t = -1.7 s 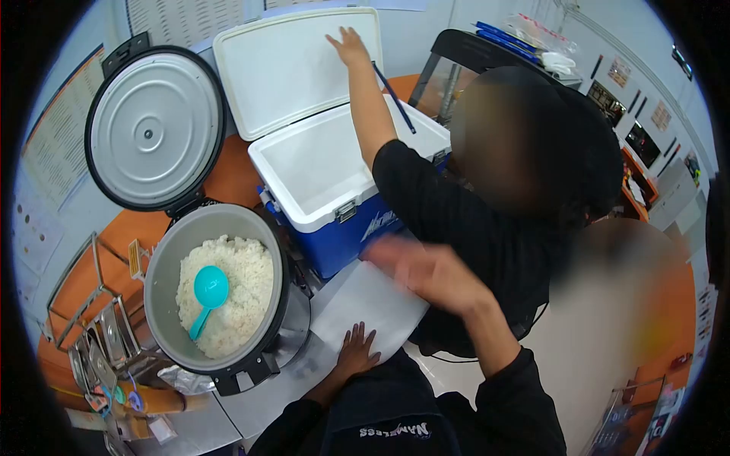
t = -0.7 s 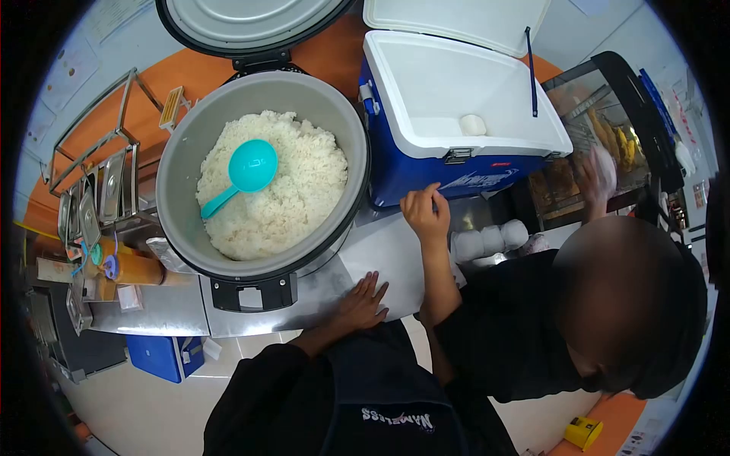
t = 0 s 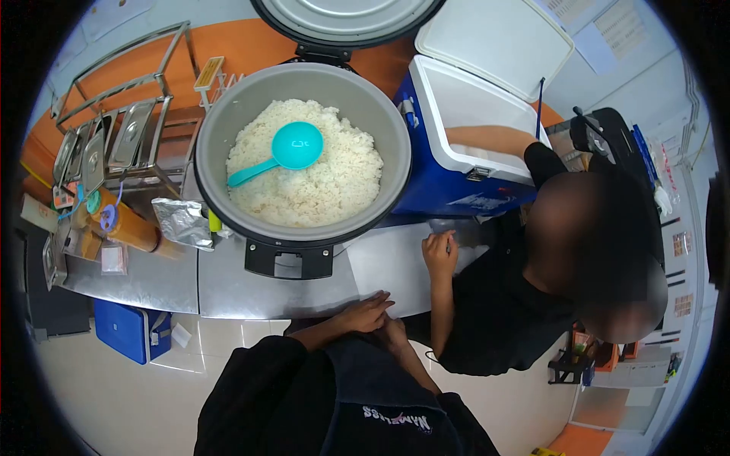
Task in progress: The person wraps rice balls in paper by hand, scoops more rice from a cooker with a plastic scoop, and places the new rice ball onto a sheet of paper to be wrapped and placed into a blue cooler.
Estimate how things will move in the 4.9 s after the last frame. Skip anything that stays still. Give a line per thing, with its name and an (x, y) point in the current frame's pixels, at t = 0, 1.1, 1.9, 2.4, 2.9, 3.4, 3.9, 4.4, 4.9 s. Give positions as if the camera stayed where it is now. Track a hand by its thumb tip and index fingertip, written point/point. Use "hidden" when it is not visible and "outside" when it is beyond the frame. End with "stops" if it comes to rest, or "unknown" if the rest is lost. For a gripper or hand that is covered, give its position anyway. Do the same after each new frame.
left hand: (383, 319)/(391, 301) (310, 339)/(317, 338) (251, 319)/(266, 312) (253, 315)/(269, 309) (252, 319)/(268, 311) (238, 302)/(239, 300) (279, 295)/(276, 295) (347, 333)/(342, 332) (219, 367)/(209, 362)
right hand: (383, 312)/(379, 305) (300, 433)/(307, 433) (264, 439)/(270, 432) (243, 429)/(255, 421) (276, 450)/(282, 442) (295, 434)/(296, 425) (272, 439)/(269, 432) (305, 444)/(295, 441) (309, 444)/(305, 445)

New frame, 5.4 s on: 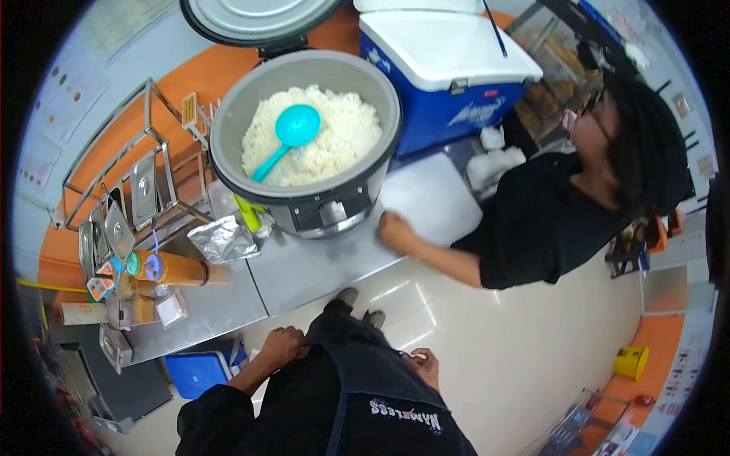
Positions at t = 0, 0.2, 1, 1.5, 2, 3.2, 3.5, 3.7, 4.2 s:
teal plastic scoop: (292, 131) (292, 131) (292, 131) (292, 131) (296, 130) (331, 138) (318, 80) (300, 90) (284, 130)
left hand: (308, 350)/(301, 343) (306, 352)/(302, 347) (260, 342)/(268, 322) (258, 269)/(259, 262) (265, 267)/(263, 261) (264, 269)/(264, 264) (260, 244)/(242, 221) (272, 219)/(219, 180) (275, 214)/(219, 178)
right hand: (404, 357)/(412, 353) (400, 346)/(409, 342) (361, 326)/(364, 315) (337, 201)/(337, 186) (267, 162)/(270, 162) (345, 129)/(351, 130) (327, 73)/(334, 73) (308, 80)/(313, 77) (296, 130)/(301, 129)

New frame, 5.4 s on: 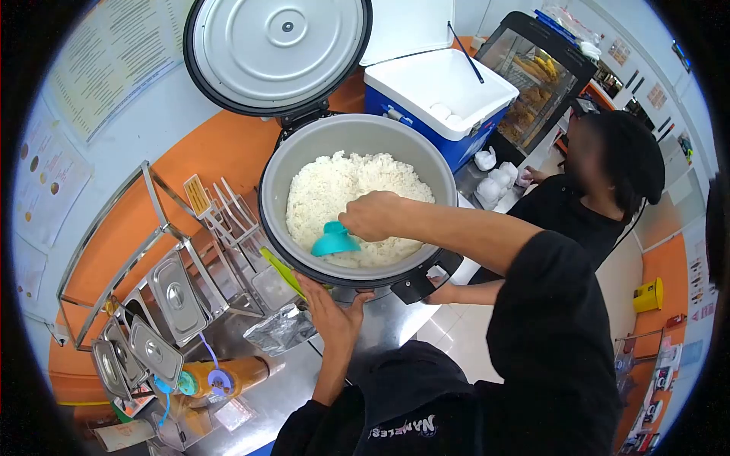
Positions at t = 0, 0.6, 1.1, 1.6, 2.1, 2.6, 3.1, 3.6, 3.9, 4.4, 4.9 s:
teal plastic scoop: (335, 239) (362, 244) (365, 227) (348, 238) (362, 214) (355, 237) (379, 200) (507, 180) (503, 202) (495, 206) (470, 224)
ball of white rice: hidden (351, 263) (356, 239) (347, 254) (357, 226) (340, 245) (353, 202) (492, 180) (491, 205) (485, 209) (476, 218)
left hand: (368, 295)/(301, 275) (369, 292)/(304, 274) (369, 292)/(298, 275) (371, 294)/(299, 275) (370, 294)/(298, 274) (369, 295)/(298, 274) (366, 296)/(304, 275) (402, 333)/(399, 327) (466, 250)/(455, 235) (474, 251)/(460, 237) (474, 252)/(452, 237)
right hand: (355, 233)/(359, 223) (390, 246)/(394, 236) (392, 228)/(401, 227) (379, 242)/(384, 234) (387, 217)/(390, 213) (378, 239)/(388, 238) (400, 210)/(413, 217) (519, 196)/(510, 202) (509, 216)/(506, 222) (502, 217)/(501, 221) (485, 239)/(478, 223)

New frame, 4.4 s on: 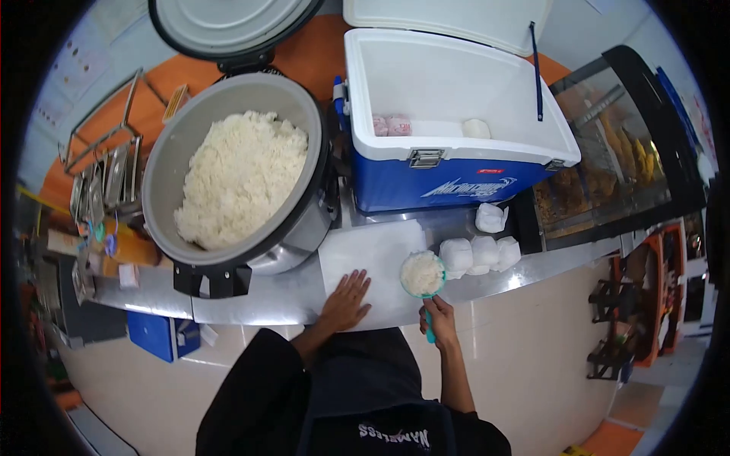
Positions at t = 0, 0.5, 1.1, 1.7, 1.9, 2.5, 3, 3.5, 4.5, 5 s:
teal plastic scoop: (423, 280) (381, 277) (389, 257) (419, 268) (412, 280) (416, 278) (424, 283) (437, 289) (429, 276) (450, 263)
ball of white rice: (421, 274) (402, 275) (379, 276) stops
left hand: (370, 306)/(368, 280) (368, 307)/(354, 273) (377, 299)/(369, 300) (383, 304)/(378, 304) (385, 307)/(381, 310) (392, 317)/(383, 316) (400, 313)/(392, 299) (389, 299)/(384, 299) (405, 311)/(402, 308) (410, 314)/(408, 310)
right hand: (426, 299)/(422, 302) (393, 305)/(396, 282) (399, 270)/(403, 259) (416, 285)/(419, 286) (419, 296)/(425, 292) (399, 298)/(412, 296) (407, 304)/(419, 301) (427, 305)/(433, 306) (415, 294)/(428, 293) (434, 284)/(445, 284)

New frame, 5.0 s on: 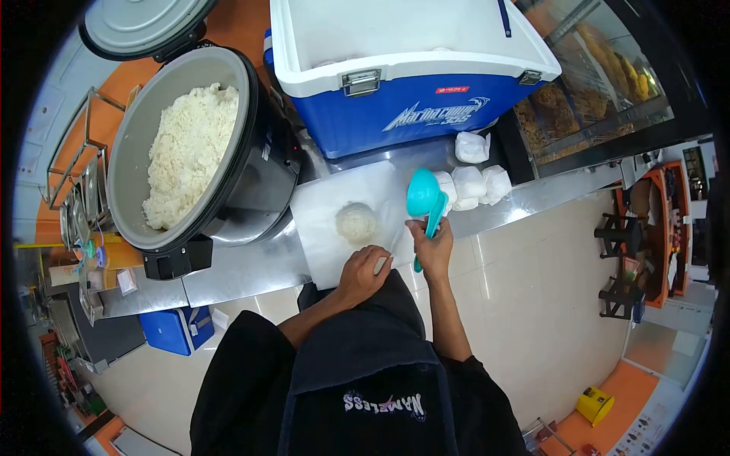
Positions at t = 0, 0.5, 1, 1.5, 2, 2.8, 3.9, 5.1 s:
teal plastic scoop: (425, 198) (391, 183) (379, 194) (373, 203) (375, 237) (345, 233) (399, 242) (393, 247)
left hand: (389, 260)/(386, 256) (395, 271)/(396, 265) (364, 258)/(356, 252) (364, 254)/(355, 252) (365, 256)/(365, 255) (365, 266)/(366, 265) (377, 254)/(377, 245) (383, 240)/(373, 225)
right hand: (410, 223)/(423, 222) (399, 207)/(407, 198) (393, 213)/(401, 202) (386, 222)/(398, 214) (370, 249)/(374, 255) (350, 251)/(362, 252) (400, 258)/(397, 262) (393, 263)/(389, 263)

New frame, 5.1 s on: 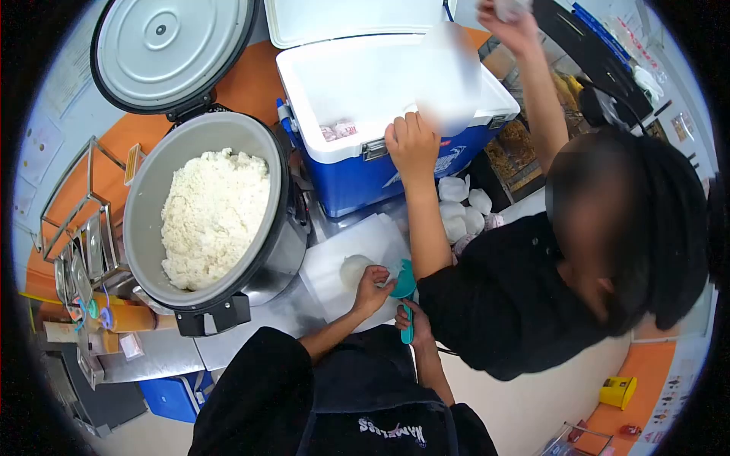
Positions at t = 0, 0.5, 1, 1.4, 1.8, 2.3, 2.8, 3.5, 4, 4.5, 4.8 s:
teal plastic scoop: (404, 286) (393, 289) (385, 295) (388, 295) (394, 294) (393, 289) (391, 284) (392, 289) (394, 287) stops
left hand: (395, 281)/(384, 270) (375, 270)/(370, 261) (371, 269)/(365, 260) (370, 267)/(362, 258) (370, 269)/(363, 259) (370, 268)/(363, 257) (370, 268)/(364, 258) (373, 271)/(366, 262) (374, 270)/(367, 260) stops
right hand: (406, 300)/(403, 301) (392, 303)/(383, 298) (387, 310)/(383, 315) (389, 312)/(388, 320) (393, 309)/(391, 316) (394, 307)/(391, 312) (391, 300)/(390, 307) (394, 307)/(408, 300) (397, 306)/(409, 298) stops

